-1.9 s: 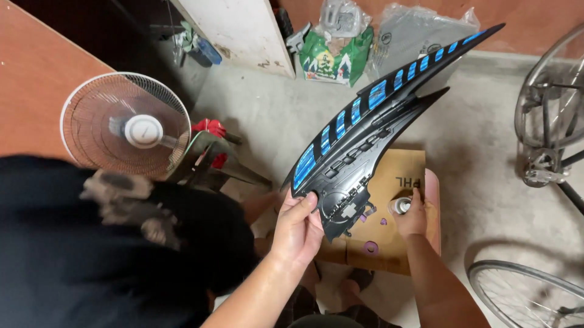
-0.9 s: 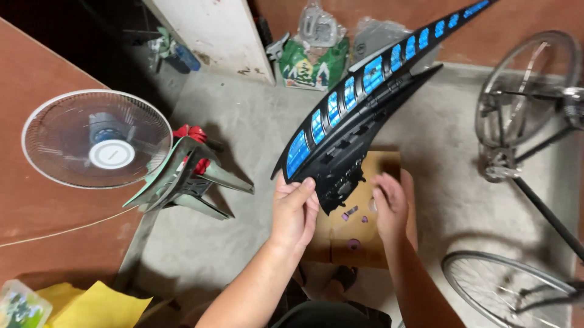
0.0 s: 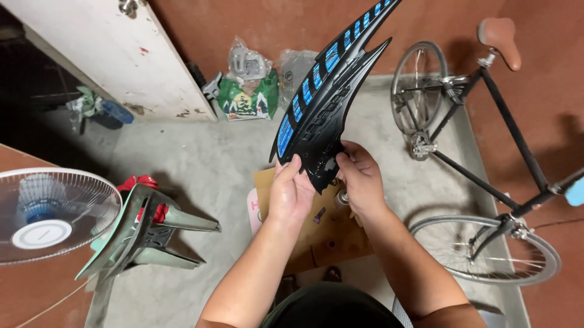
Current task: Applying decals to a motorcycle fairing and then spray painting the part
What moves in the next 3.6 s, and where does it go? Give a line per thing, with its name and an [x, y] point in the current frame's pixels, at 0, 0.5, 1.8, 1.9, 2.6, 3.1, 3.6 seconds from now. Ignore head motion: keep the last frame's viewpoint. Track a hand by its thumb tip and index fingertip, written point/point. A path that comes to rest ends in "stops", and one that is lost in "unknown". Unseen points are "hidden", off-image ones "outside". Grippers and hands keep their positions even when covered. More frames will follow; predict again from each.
black fairing with blue striped decals: [324, 105] [343, 113] [410, 151] [412, 153] [436, 166] [446, 186] [477, 234]
left hand: [299, 153]/[293, 140] [316, 158]/[302, 159] [356, 187]/[357, 162] [358, 190]/[361, 161] [370, 198]/[378, 173] [377, 206]/[383, 188] [383, 227]/[386, 216]
right hand: [342, 156]/[342, 142] [353, 168]/[349, 156] outside outside outside stops

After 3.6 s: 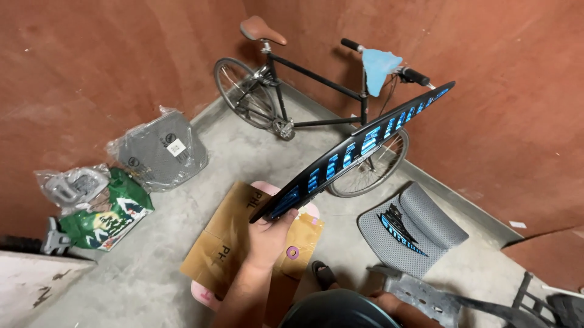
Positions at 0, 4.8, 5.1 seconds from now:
black fairing with blue striped decals: [342, 159] [232, 226] [242, 219]
left hand: [295, 209]/[290, 200] [207, 266]/[206, 258] [216, 259]/[215, 252]

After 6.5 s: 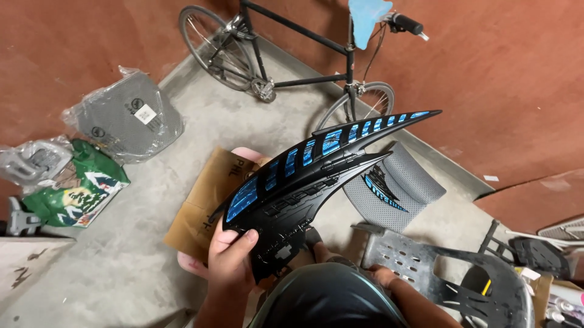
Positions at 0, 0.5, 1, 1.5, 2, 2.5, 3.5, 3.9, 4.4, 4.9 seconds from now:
black fairing with blue striped decals: [304, 179] [308, 177] [309, 171] [306, 168] [304, 167] [306, 166] [304, 168] [300, 177] [299, 185] [304, 190]
left hand: [253, 230]/[250, 198] [261, 226]/[256, 196] [257, 217]/[257, 193] [250, 209]/[262, 193] [252, 209]/[266, 192] [260, 218]/[264, 200] [267, 213]/[260, 197] [263, 220]/[268, 208] [255, 232]/[252, 213] [251, 238]/[246, 220]

